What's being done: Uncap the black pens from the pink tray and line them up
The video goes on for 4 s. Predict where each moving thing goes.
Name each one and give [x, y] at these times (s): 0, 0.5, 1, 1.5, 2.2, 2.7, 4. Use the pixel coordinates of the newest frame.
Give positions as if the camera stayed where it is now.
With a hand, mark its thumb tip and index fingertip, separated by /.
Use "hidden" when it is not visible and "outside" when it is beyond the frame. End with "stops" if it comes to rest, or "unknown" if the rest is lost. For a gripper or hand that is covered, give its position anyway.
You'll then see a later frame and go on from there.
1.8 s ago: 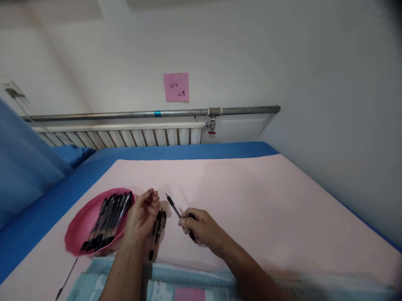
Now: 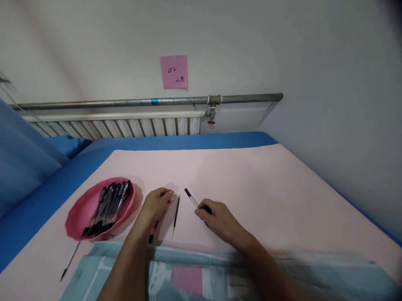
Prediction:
black pen with clear barrel: [199, 209] [169, 220] [154, 223] [147, 232] stops
black and clear pen cap: [207, 209] [183, 215] [174, 215] [181, 211] [189, 214] [188, 214] [168, 215]
left hand: [174, 191]/[172, 197] [161, 188]/[161, 194] [161, 189]/[162, 194] [161, 189]/[162, 194] [181, 211]/[182, 217] [177, 203]/[179, 209] [158, 185]/[158, 190]
right hand: [198, 210]/[199, 215] [175, 216]/[176, 215] [167, 216]/[168, 215] [175, 213]/[173, 209] [189, 213]/[187, 215] [189, 214]/[187, 215] [174, 213]/[170, 216]

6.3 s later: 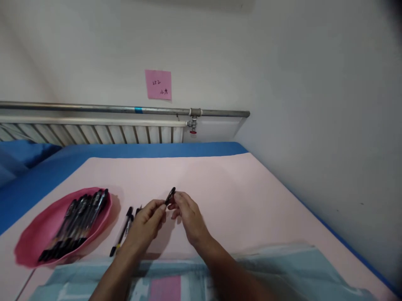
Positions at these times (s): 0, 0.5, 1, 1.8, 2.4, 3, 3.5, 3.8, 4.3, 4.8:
black pen with clear barrel: [163, 207] [165, 214] [157, 216] [159, 224] [159, 224] [157, 225] stops
black and clear pen cap: [171, 196] [192, 189] [186, 201] [174, 222] [173, 223] [178, 219] stops
left hand: [165, 204]/[167, 204] [173, 208]/[173, 213] [161, 202]/[163, 202] [147, 199]/[151, 196] [148, 198]/[148, 200] [144, 197]/[144, 196] [143, 197]/[143, 197] [143, 197]/[144, 197] [143, 197]/[143, 197] [141, 197]/[140, 196]
right hand: [176, 195]/[170, 199] [194, 186]/[191, 190] [168, 209]/[169, 212] [158, 226]/[154, 234] [158, 228]/[161, 232] [161, 227]/[155, 227] [159, 228]/[157, 229] [159, 225]/[155, 229] [160, 229]/[156, 229] [159, 234]/[159, 231]

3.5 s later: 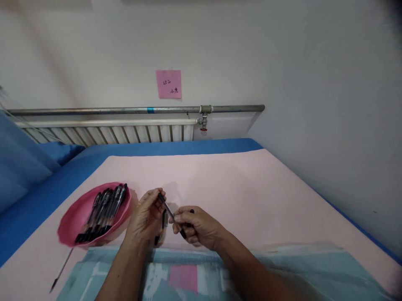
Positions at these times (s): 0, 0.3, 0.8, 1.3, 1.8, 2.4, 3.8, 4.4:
black pen with clear barrel: [173, 217] [173, 217] [173, 217] [173, 219] [175, 216] [184, 225] [171, 226] [172, 221]
thin black ink refill: hidden hidden hidden hidden hidden [146, 200] [180, 218] [174, 222]
black and clear pen cap: [192, 212] [192, 211] [191, 211] [190, 212] [193, 209] [195, 216] [185, 214] [180, 222]
left hand: [159, 191]/[159, 191] [160, 191]/[160, 191] [159, 191]/[159, 190] [157, 190]/[156, 190] [150, 191]/[152, 188] [132, 188]/[129, 189] [173, 228]/[165, 232] [171, 227]/[167, 234]
right hand: [176, 219]/[173, 220] [175, 217]/[172, 220] [176, 220]/[173, 220] [175, 225]/[175, 222] [179, 221]/[179, 217] [189, 228]/[188, 227] [179, 217]/[182, 222] [175, 223]/[177, 226]

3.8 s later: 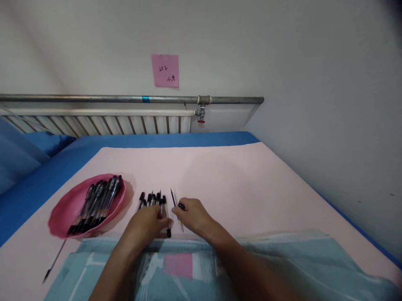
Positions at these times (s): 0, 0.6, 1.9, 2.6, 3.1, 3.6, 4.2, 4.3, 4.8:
thin black ink refill: [177, 209] [170, 213] stops
black and clear pen cap: [182, 206] [176, 213] [177, 206] [172, 209] stops
black pen with clear barrel: hidden hidden hidden hidden hidden [107, 189] [166, 185] [185, 188] [185, 194]
black and clear pen cap: hidden hidden hidden hidden hidden hidden [177, 170] [196, 175] [220, 169]
left hand: [169, 219]/[161, 223] [167, 218]/[163, 225] [160, 195]/[159, 200] [155, 192]/[154, 196] unknown
right hand: [175, 208]/[178, 213] [171, 214]/[173, 217] [179, 209]/[175, 205] [176, 208]/[174, 208] [183, 208]/[179, 209] [182, 208]/[180, 211] [189, 187]/[184, 190] [196, 180]/[190, 183] [212, 173]/[211, 170]

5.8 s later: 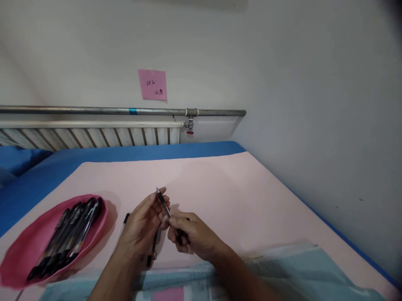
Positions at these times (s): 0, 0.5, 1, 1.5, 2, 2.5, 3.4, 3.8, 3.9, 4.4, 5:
black pen with clear barrel: [170, 217] [168, 223] [167, 226] [164, 226] [164, 227] [165, 227] [168, 225] [169, 234] [173, 238] [181, 224] [173, 224]
thin black ink refill: hidden hidden hidden hidden hidden hidden hidden [142, 208] [128, 205] [166, 238] [172, 240]
black and clear pen cap: [187, 220] [185, 224] [183, 235] [181, 236] [181, 223] [180, 223] [182, 220] [181, 226] [184, 228] [188, 217] [182, 221]
left hand: [157, 195]/[164, 189] [154, 196]/[156, 194] [153, 196]/[156, 193] [152, 196]/[155, 195] [151, 196]/[154, 194] [150, 197]/[153, 194] [154, 197]/[159, 196] [126, 192]/[125, 191] [117, 192]/[115, 192] [168, 207]/[161, 215] [160, 206]/[160, 207]
right hand: [170, 218]/[166, 230] [168, 227]/[170, 236] [169, 223]/[166, 232] [168, 227]/[165, 232] [167, 232]/[166, 234] [167, 234]/[168, 233] [168, 228]/[168, 229] [171, 240]/[169, 241] [175, 237]/[174, 239] [181, 224]/[178, 217] [174, 225]/[174, 222]

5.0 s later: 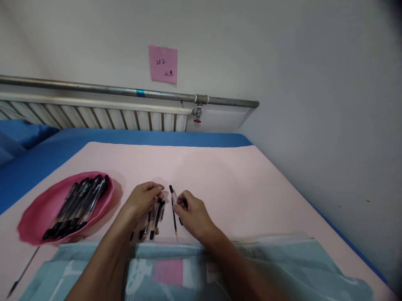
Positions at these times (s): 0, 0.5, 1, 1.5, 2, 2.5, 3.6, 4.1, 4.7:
black pen with clear barrel: [177, 205] [167, 218] [167, 218] [164, 219] stops
thin black ink refill: [175, 219] [178, 216] [170, 217] [168, 217] [168, 216] [165, 221] stops
black and clear pen cap: [185, 203] [180, 210] [177, 220] [175, 222] [180, 214] [173, 221] hidden hidden [169, 205]
left hand: [165, 187]/[164, 188] [164, 188]/[163, 193] [163, 189]/[160, 196] [164, 188]/[162, 193] [167, 188]/[166, 192] [166, 189]/[166, 193] [170, 184]/[177, 191] [167, 185]/[171, 189] unknown
right hand: [177, 206]/[177, 203] [175, 212]/[175, 214] [174, 224]/[169, 217] [171, 226]/[166, 220] [172, 219]/[169, 213] [178, 217]/[174, 212] [169, 208]/[164, 202] [172, 210]/[168, 213] [171, 212]/[171, 219]

